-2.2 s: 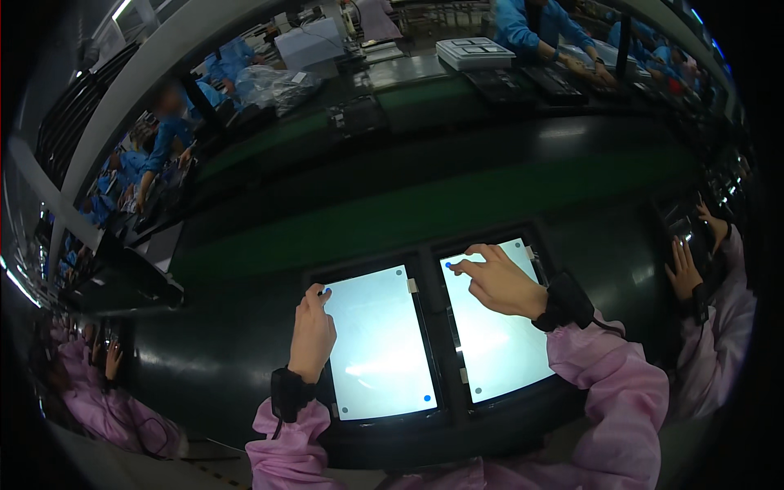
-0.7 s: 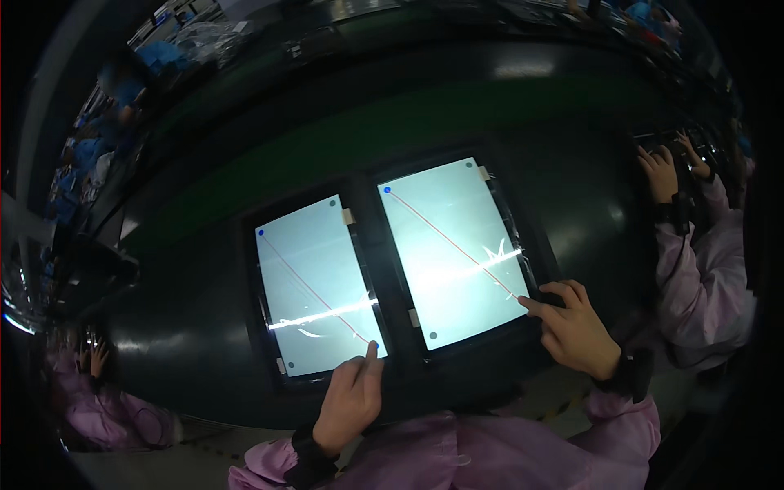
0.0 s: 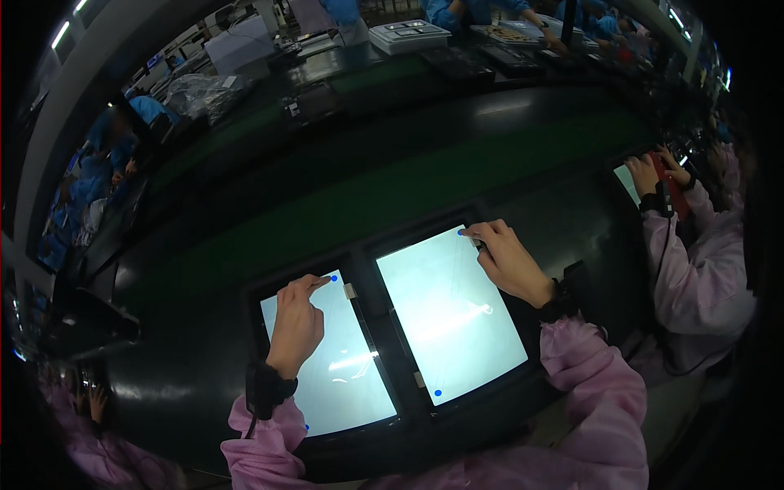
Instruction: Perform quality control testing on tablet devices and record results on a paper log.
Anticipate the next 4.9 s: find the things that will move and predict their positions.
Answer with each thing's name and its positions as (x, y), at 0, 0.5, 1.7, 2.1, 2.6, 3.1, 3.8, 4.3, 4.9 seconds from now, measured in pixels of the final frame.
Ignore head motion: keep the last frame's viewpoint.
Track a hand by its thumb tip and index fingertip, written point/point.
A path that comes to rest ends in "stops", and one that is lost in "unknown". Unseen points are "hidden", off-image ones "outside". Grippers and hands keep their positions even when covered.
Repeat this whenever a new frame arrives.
black foam tray with two tablets: (387, 333) (387, 333) (387, 333) (387, 333) (387, 333) (387, 333) (387, 333) (389, 343) (263, 221)
left hand: (310, 311)/(317, 280) (313, 318)/(320, 286) (297, 393)/(292, 366) (316, 301)/(322, 273) (315, 322)/(322, 292) (306, 395)/(310, 366) (310, 443)/(305, 423) (334, 448)/(303, 436) (300, 277)/(273, 266)
right hand: (485, 253)/(472, 231) (487, 260)/(466, 239) (505, 301)/(486, 275) (484, 249)/(471, 226) (482, 279)/(465, 259) (475, 373)/(447, 350) (473, 402)/(443, 382) (519, 383)/(532, 375) (489, 260)/(491, 230)

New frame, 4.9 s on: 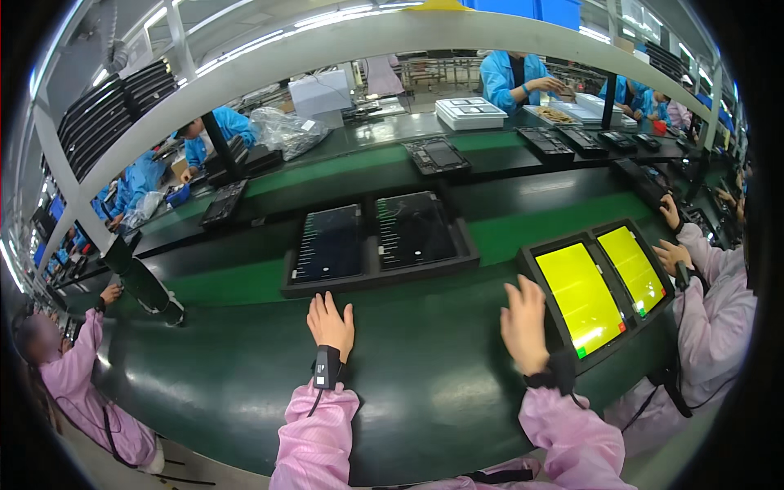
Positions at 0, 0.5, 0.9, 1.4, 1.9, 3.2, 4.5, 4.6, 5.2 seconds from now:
black foam tray with two tablets: (610, 283) (565, 317) (447, 389) (450, 371) (460, 358) stops
left hand: (351, 305)/(330, 291) (404, 389)/(394, 366) (338, 435)/(323, 417) (333, 438)/(314, 417) (343, 472)/(345, 454) (337, 410)/(332, 388) (389, 451)/(409, 424) (389, 451)/(409, 425) (384, 444)/(391, 421)
right hand: (512, 311)/(516, 285) (497, 373)/(504, 352) (358, 451)/(351, 416) (530, 403)/(527, 394) (525, 437)/(510, 429) (528, 337)/(519, 324) (520, 413)/(511, 400) (519, 413)/(510, 400) (529, 400)/(534, 383)

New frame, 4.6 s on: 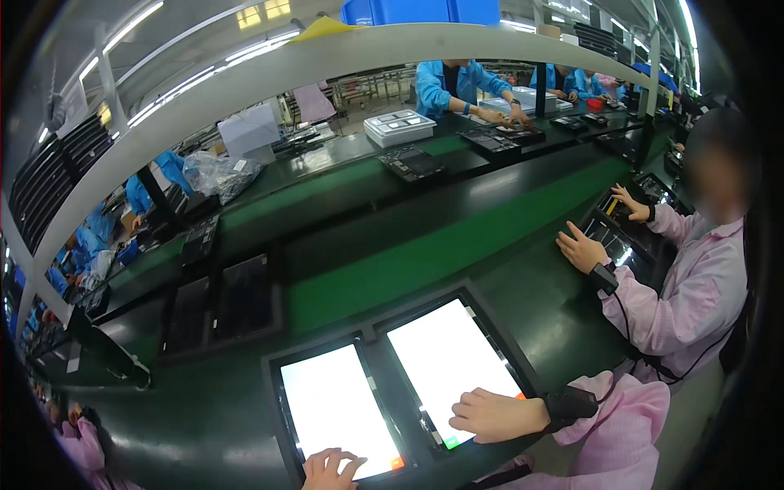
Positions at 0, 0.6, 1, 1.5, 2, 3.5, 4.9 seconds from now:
left hand: (349, 484)/(360, 459) (342, 479)/(340, 459) (316, 469)/(311, 460) (298, 472)/(296, 466) (307, 464)/(307, 456) (353, 476)/(367, 471) (281, 437)/(271, 434)
right hand: (475, 430)/(460, 421) (479, 419)/(480, 402) (499, 388)/(505, 381) (497, 404)/(498, 391) (501, 378)/(507, 368) (503, 405)/(504, 392) (512, 384)/(512, 378)

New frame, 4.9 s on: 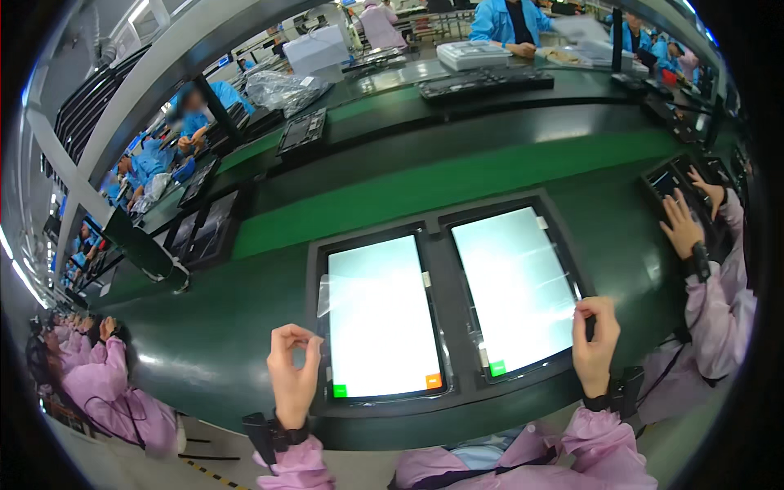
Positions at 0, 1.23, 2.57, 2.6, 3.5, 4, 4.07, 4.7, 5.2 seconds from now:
left hand: (316, 340)/(305, 334) (321, 357)/(318, 342) (475, 334)/(470, 335) (464, 333)/(459, 334) (353, 406)/(351, 388) (339, 422)/(330, 398) (339, 421)/(331, 397) (326, 323)/(327, 298) (314, 306)/(317, 283)
right hand: (580, 317)/(582, 309) (530, 259)/(557, 261) (588, 295)/(591, 270) (586, 304)/(589, 281) (541, 374)/(531, 362) (517, 399)/(502, 388) (518, 397)/(502, 385) (527, 281)/(518, 264) (535, 248)/(523, 225)

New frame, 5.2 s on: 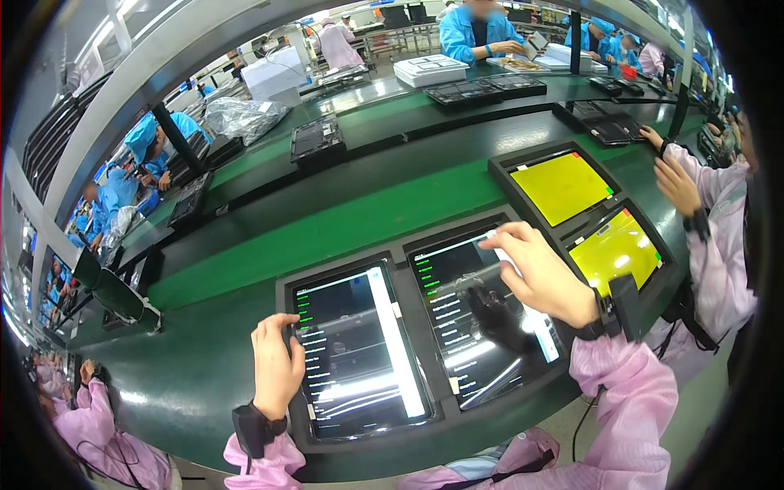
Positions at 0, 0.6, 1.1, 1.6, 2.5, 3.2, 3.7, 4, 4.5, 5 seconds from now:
left hand: (290, 343)/(291, 320) (296, 328)/(297, 298) (320, 356)/(325, 327) (388, 432)/(409, 398) (349, 427)/(341, 414) (348, 429)/(347, 414) (343, 430)/(344, 415) (325, 412)/(330, 391) (346, 296)/(357, 268) (343, 331)/(356, 303)
right hand: (505, 267)/(491, 246) (452, 276)/(428, 260) (471, 292)/(454, 279) (545, 343)/(523, 323) (468, 272)/(444, 257) (538, 330)/(512, 311) (582, 366)/(551, 348) (574, 307)/(547, 283) (515, 250)/(499, 233) (519, 287)/(498, 269)

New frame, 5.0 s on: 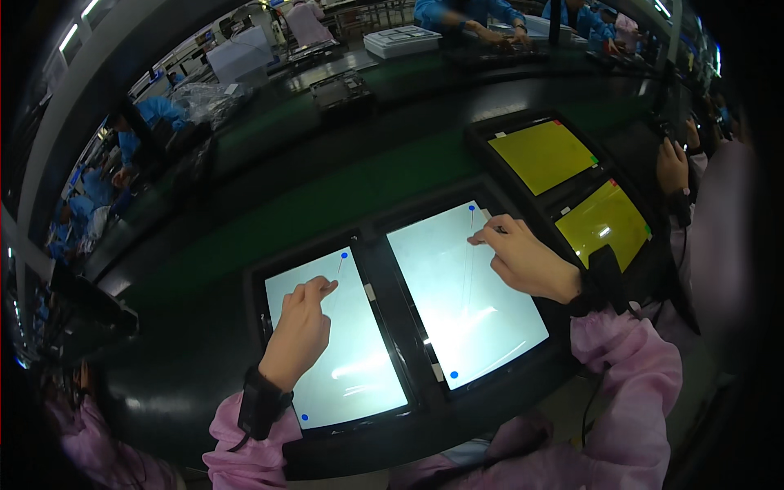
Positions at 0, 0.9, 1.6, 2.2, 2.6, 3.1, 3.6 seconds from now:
left hand: (315, 317)/(325, 286) (300, 441)/(305, 413) (325, 282)/(329, 250) (306, 335)/(309, 310) (303, 414)/(305, 382) (302, 444)/(302, 415) (322, 444)/(289, 425)
right hand: (501, 259)/(476, 240) (496, 385)/(464, 362) (526, 327)/(524, 302) (526, 325)/(522, 301) (535, 316)/(526, 294) (535, 315)/(528, 293) (522, 373)/(528, 371)

